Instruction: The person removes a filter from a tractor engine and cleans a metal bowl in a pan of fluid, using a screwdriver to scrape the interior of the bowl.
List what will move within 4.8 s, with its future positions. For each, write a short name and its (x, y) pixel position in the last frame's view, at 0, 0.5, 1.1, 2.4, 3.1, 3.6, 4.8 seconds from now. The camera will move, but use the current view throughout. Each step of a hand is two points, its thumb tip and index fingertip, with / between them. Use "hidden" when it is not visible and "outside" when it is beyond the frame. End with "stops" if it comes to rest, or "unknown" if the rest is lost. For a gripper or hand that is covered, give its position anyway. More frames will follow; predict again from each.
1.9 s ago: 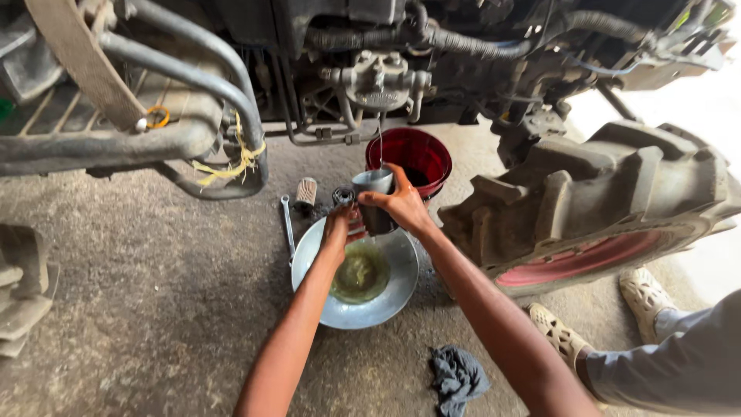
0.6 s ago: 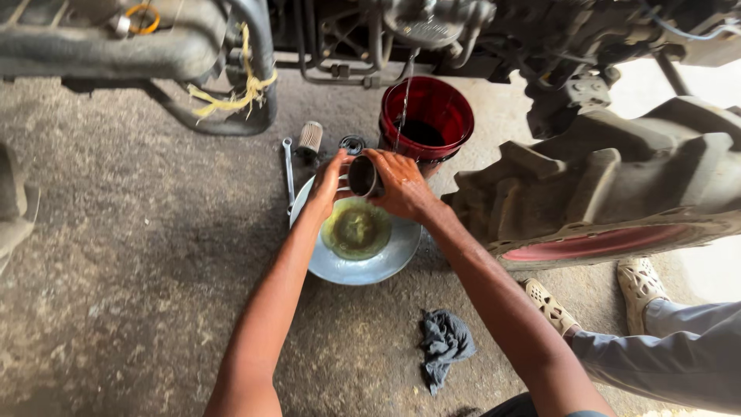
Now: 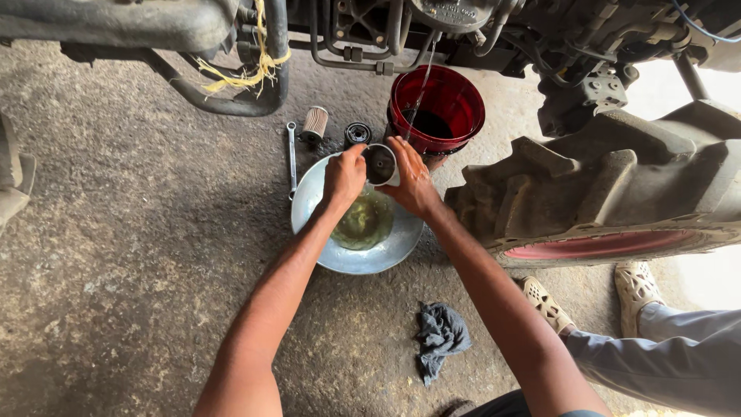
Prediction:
cylindrical metal filter bowl: (379, 164) (390, 169) (401, 173) (392, 174) (370, 181) (368, 187) (387, 160)
left hand: (360, 157)/(363, 146) (374, 156)/(376, 143) (388, 154)/(391, 143) (366, 143)/(372, 145) (357, 156)/(362, 163) (363, 159)/(364, 168) (349, 128)/(351, 133)
right hand: (380, 190)/(394, 142) (409, 154)/(383, 166) (419, 146)/(393, 156) (397, 165)/(398, 157) (373, 203)/(367, 199) (372, 207)/(364, 200) (376, 176)/(367, 157)

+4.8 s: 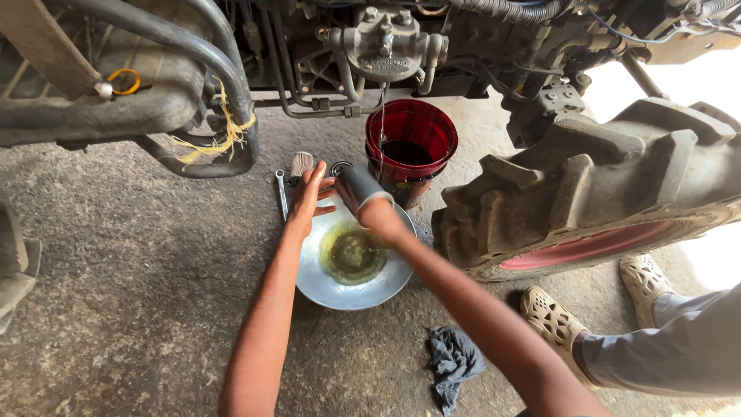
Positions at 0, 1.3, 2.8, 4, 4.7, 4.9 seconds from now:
cylindrical metal filter bowl: (361, 190) (376, 182) (343, 181) (372, 184) (372, 189) (372, 191)
left hand: (321, 167)/(327, 171) (397, 194)/(380, 146) (311, 168)/(331, 173) (343, 158)/(352, 166) (345, 166)/(358, 182) (347, 166)/(361, 182)
right hand: (353, 207)/(342, 191) (387, 193)/(372, 195) (378, 170)/(373, 168) (390, 178)/(386, 163) (385, 180)/(380, 163) (385, 181)/(381, 167)

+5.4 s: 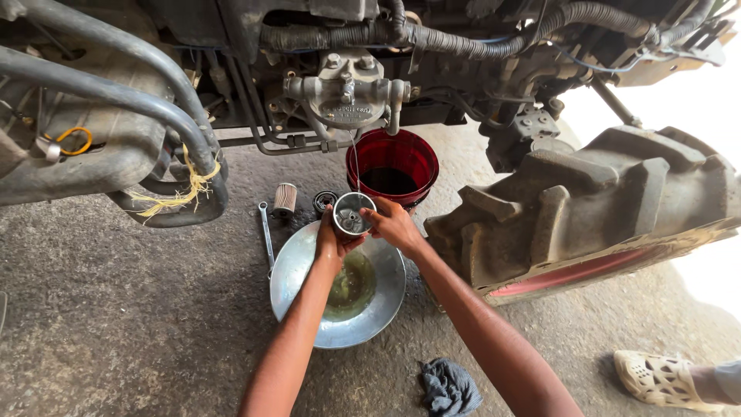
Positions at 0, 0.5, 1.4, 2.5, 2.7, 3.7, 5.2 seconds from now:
left hand: (326, 207)/(352, 210) (327, 219)/(350, 215) (336, 227)/(358, 221) (316, 202)/(327, 206) (337, 214)/(340, 197) (332, 211)/(337, 190) (317, 318)/(307, 283)
right hand: (362, 210)/(362, 205) (366, 208)/(365, 202) (338, 226)/(369, 173) (333, 236)/(357, 190) (340, 242)/(359, 194) (343, 239)/(364, 190) outside

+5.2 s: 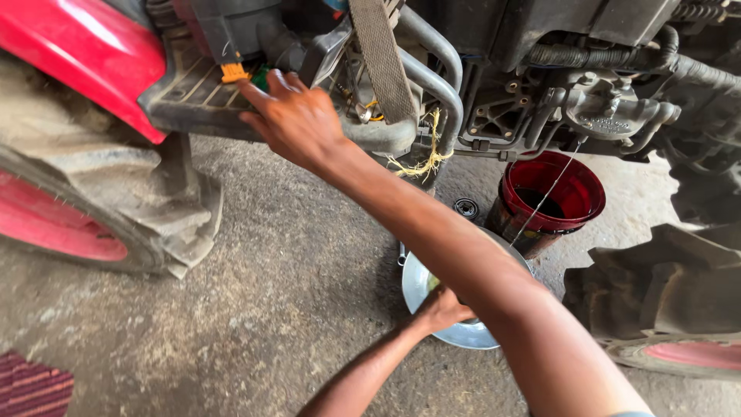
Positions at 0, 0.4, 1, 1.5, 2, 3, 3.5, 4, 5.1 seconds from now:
cylindrical metal filter bowl: hidden (464, 302) (472, 277) (479, 281) stops
green-handled screwdriver: (261, 78) (270, 126) (517, 278) (501, 276) (509, 276) (508, 279) (504, 270) (506, 275) (499, 267)
left hand: (483, 314)/(477, 279) (482, 316)/(476, 280) (479, 306)/(464, 255) (492, 314)/(478, 256) (492, 312)/(476, 253) (490, 306)/(474, 249) (488, 307)/(475, 250) (484, 309)/(480, 254) (483, 310)/(480, 254)
right hand: (250, 119)/(249, 90) (281, 181)/(281, 170) (540, 294)/(536, 279) (494, 286)/(499, 270) (513, 292)/(506, 273) (515, 298)/(499, 274) (507, 282)/(497, 265) (508, 286)/(501, 271) (493, 274)/(496, 262)

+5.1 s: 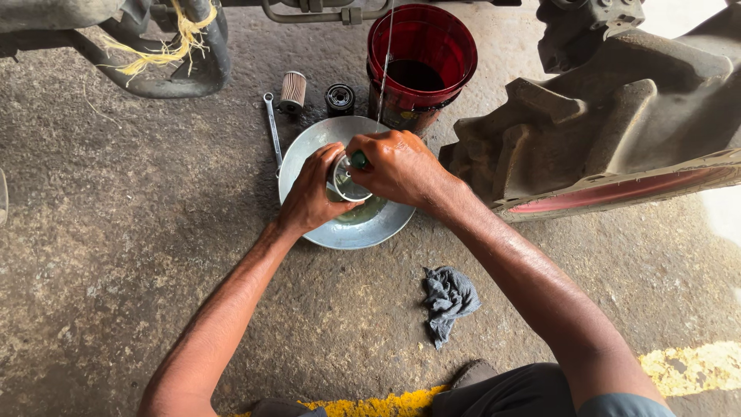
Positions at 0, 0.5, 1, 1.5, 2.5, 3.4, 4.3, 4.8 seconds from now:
cylindrical metal filter bowl: (351, 178) (346, 177) (347, 174) (339, 172) (337, 167) (338, 168) (335, 166) (333, 166)
green-handled screwdriver: (357, 161) (356, 160) (360, 154) (362, 164) (363, 178) (354, 181) stops
left hand: (360, 208)/(341, 148) (360, 204)/(337, 143) (362, 203)/(339, 142) (357, 201)/(329, 138) (353, 194)/(323, 134) (349, 193)/(325, 134) (349, 191)/(319, 134) (348, 192)/(319, 134)
right hand: (351, 170)/(353, 155) (353, 172)/(356, 153) (356, 167)/(358, 148) (358, 178)/(355, 159) (370, 196)/(349, 176) (358, 199)/(343, 178) stops

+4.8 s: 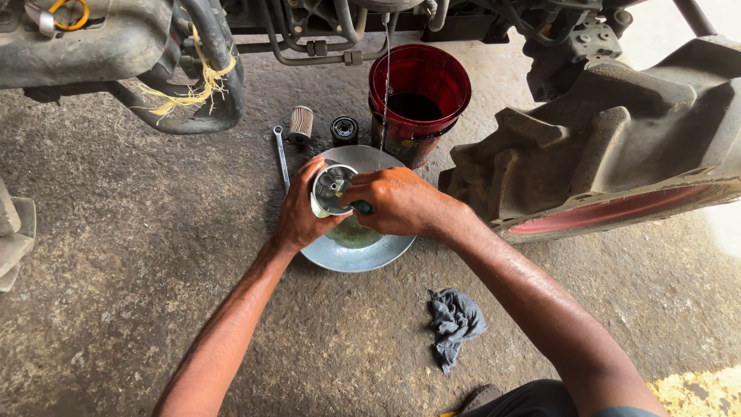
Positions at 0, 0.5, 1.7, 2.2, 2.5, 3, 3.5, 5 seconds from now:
green-handled screwdriver: (354, 204) (354, 204) (345, 200) (346, 197) (348, 191) (349, 193) (355, 181) (363, 183)
right hand: (362, 218)/(343, 200) (362, 218)/(340, 201) (347, 220)/(335, 199) (350, 216)/(336, 196) (354, 205)/(342, 191) (353, 205)/(342, 188) (359, 196)/(345, 176) (368, 200)/(350, 180)

